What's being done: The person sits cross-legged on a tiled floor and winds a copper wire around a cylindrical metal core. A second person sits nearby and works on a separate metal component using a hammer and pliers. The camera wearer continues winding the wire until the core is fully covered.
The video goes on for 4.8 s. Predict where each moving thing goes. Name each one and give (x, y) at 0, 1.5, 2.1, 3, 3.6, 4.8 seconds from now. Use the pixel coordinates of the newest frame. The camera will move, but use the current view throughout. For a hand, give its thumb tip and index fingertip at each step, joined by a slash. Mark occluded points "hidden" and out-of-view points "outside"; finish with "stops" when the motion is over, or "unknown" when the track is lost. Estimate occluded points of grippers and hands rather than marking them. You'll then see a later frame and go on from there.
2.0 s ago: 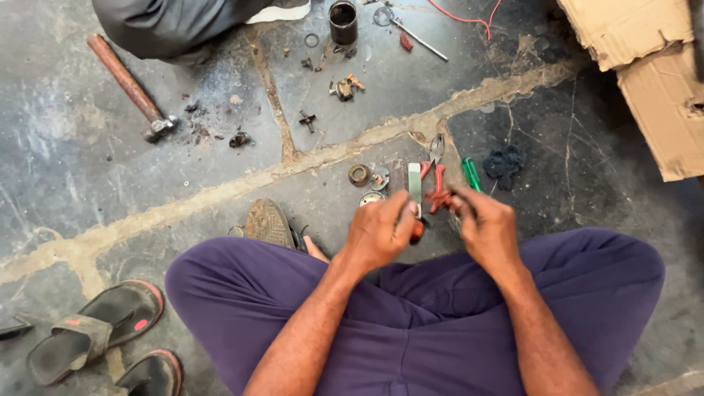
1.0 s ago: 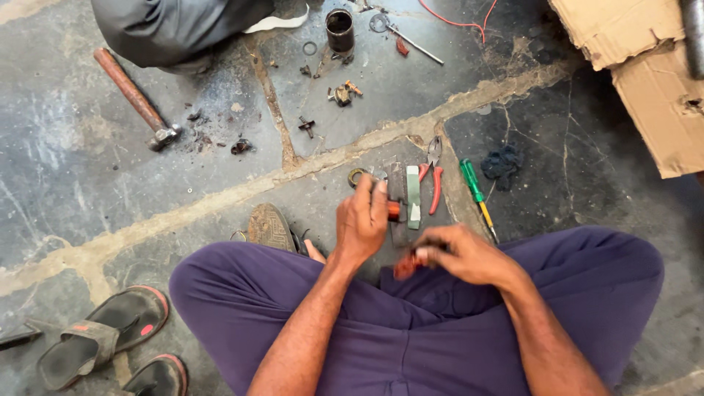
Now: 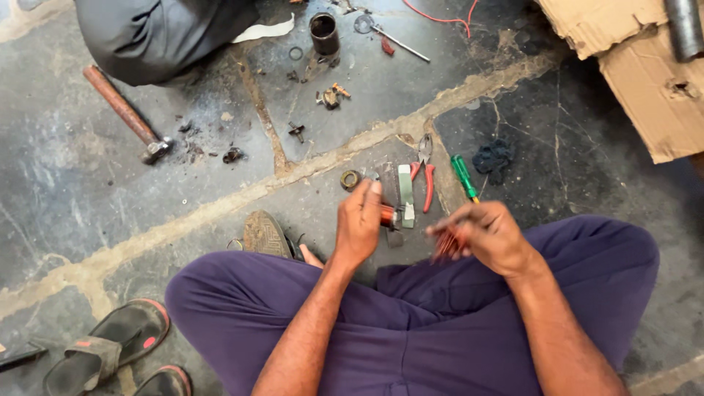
cylindrical core wound with copper wire: (386, 216) (413, 223) (387, 208) (408, 224) (387, 211) (403, 237)
bundle of copper wire: (449, 241) (468, 203) (407, 290) (471, 213) (400, 269) (432, 215)
left hand: (378, 185)/(378, 199) (409, 199)/(395, 206) (381, 185)/(373, 194) (405, 199)/(394, 206) (380, 188)/(379, 197) (409, 216)/(405, 220)
right hand: (456, 223)/(443, 222) (479, 197)/(467, 194) (423, 266)/(411, 263) (483, 211)/(466, 203) (418, 257)/(405, 253) (424, 224)/(424, 200)

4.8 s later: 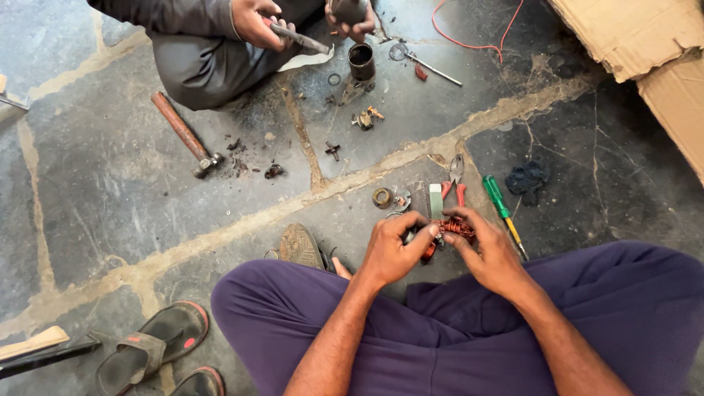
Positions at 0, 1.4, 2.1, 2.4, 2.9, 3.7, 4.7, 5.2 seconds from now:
cylindrical core wound with copper wire: (427, 249) (414, 227) (407, 219) (446, 257) (435, 248) (449, 266) (406, 220) (456, 249)
bundle of copper wire: (456, 228) (458, 247) (457, 274) (500, 198) (529, 211) (507, 193) (434, 306) (525, 181)
left hand: (432, 228)/(429, 233) (402, 204)/(403, 209) (395, 198)/(396, 201) (440, 243)/(441, 214) (429, 230)/(422, 219) (449, 249)/(437, 242) (393, 203)/(392, 196) (456, 253)/(449, 220)
right hand: (449, 237)/(448, 213) (476, 243)/(457, 239) (469, 271)/(454, 262) (502, 196)/(510, 189) (541, 216)/(520, 208) (526, 193)/(510, 193) (451, 296)/(441, 290) (541, 189)/(527, 184)

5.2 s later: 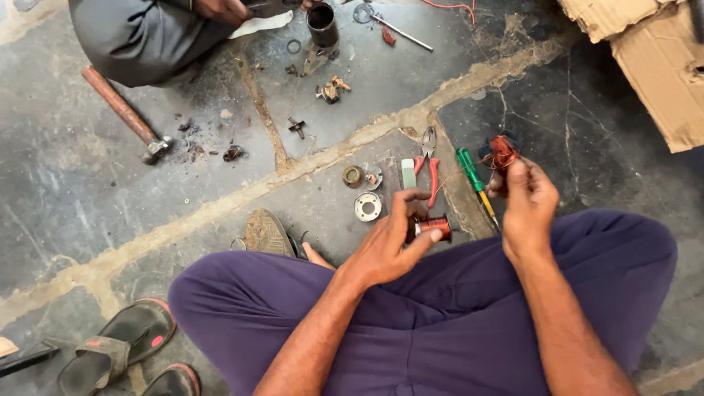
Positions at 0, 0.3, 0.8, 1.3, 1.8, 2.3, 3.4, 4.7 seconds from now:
cylindrical core wound with copper wire: (433, 228) (436, 231) (407, 199) (414, 219) (425, 236) (419, 228) (420, 229) (392, 220)
bundle of copper wire: (503, 153) (507, 160) (485, 228) (444, 219) (504, 158) (510, 163) (487, 173) (437, 261)
left hand: (433, 232)/(425, 197) (431, 249)/(436, 215) (407, 210)/(405, 182) (410, 219)/(408, 202) (420, 220)/(415, 216) (418, 210)/(404, 204) (423, 210)/(410, 211) (380, 188)/(384, 201)
right hand: (519, 161)/(505, 156) (501, 169)/(516, 158) (496, 236)/(464, 222) (447, 228)/(443, 216) (505, 167)/(501, 161) (509, 171)/(491, 164) (498, 179)/(471, 184) (452, 256)/(428, 245)

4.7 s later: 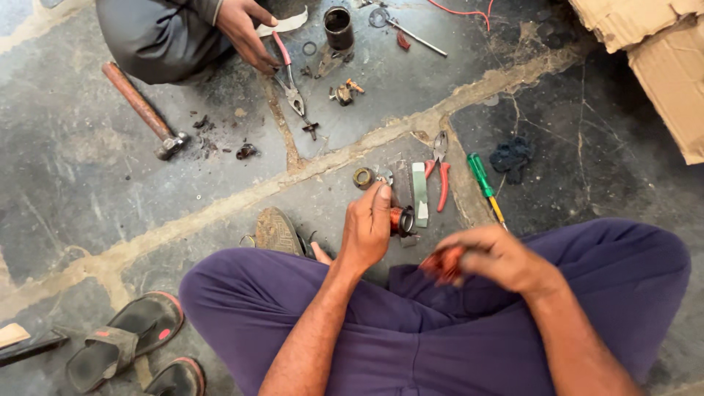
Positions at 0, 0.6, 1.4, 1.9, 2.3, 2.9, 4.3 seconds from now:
cylindrical core wound with copper wire: (399, 221) (406, 221) (437, 249) (420, 229) (396, 213) (404, 222) (400, 223)
bundle of copper wire: (443, 263) (453, 256) (484, 177) (462, 221) (395, 286) (403, 292) (404, 239)
left hand: (389, 189)/(391, 202) (397, 195)/(391, 205) (437, 221)/(427, 219) (416, 203)/(406, 203) (391, 192)/(381, 193) (401, 200)/(395, 201) (397, 193)/(394, 202)
right hand: (459, 258)/(435, 247) (469, 246)/(441, 241) (487, 187)/(480, 177) (469, 221)/(447, 216) (417, 277)/(407, 261) (422, 287)/(409, 276) (415, 245)/(412, 234)

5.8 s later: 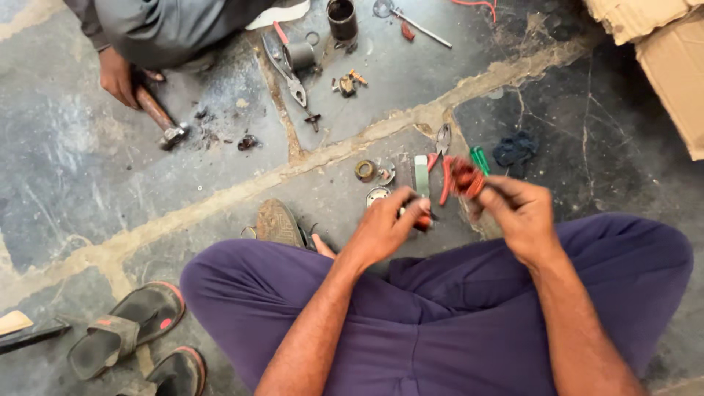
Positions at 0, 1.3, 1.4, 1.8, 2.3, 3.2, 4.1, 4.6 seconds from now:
cylindrical core wound with copper wire: (420, 220) (416, 210) (423, 218) (404, 199) (407, 202) (402, 209) (398, 200) (391, 189)
bundle of copper wire: (466, 178) (457, 245) (477, 183) (423, 270) (437, 216) (466, 210) (411, 278) (411, 269)
left hand: (423, 205)/(418, 206) (420, 214)/(419, 197) (429, 227)/(431, 207) (414, 214)/(409, 186) (414, 220)/(416, 188) (410, 226)/(412, 198) (406, 214)/(407, 189) (399, 202)/(398, 178)
right hand: (474, 197)/(466, 183) (469, 246)/(456, 245) (492, 191)/(477, 184) (444, 268)/(438, 259) (458, 223)/(455, 215) (475, 213)/(455, 197) (437, 273)/(429, 262) (438, 266)/(432, 256)

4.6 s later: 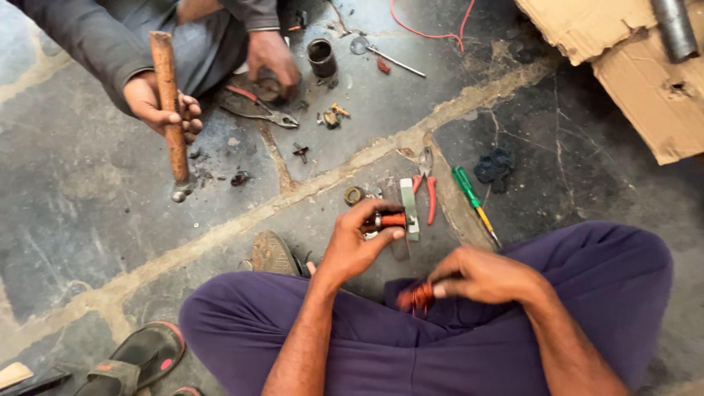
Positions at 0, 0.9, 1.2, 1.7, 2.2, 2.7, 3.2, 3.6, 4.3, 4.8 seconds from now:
cylindrical core wound with copper wire: (392, 220) (405, 229) (393, 230) (379, 214) (384, 222) (384, 225) (367, 214) (371, 216) (400, 243) (404, 240)
bundle of copper wire: (416, 298) (439, 238) (444, 238) (421, 240) (410, 281) (404, 295) (397, 277) (409, 283) (444, 199) (440, 207)
left hand: (400, 232)/(398, 209) (409, 247)/(410, 216) (393, 244)/(395, 219) (380, 226)/(379, 202) (385, 234)/(387, 208) (387, 238)/(388, 212) (374, 227)/(372, 202) (378, 228)/(376, 202) (403, 260)/(412, 236) (406, 257)/(413, 230)
right hand: (442, 295)/(436, 284) (451, 243)/(451, 233) (456, 241)/(445, 228) (443, 244)/(436, 229) (434, 279)/(425, 264) (429, 290)/(418, 275) (423, 276)/(415, 261) (433, 280)/(427, 266) (461, 211)/(459, 200) (458, 218)/(459, 205)

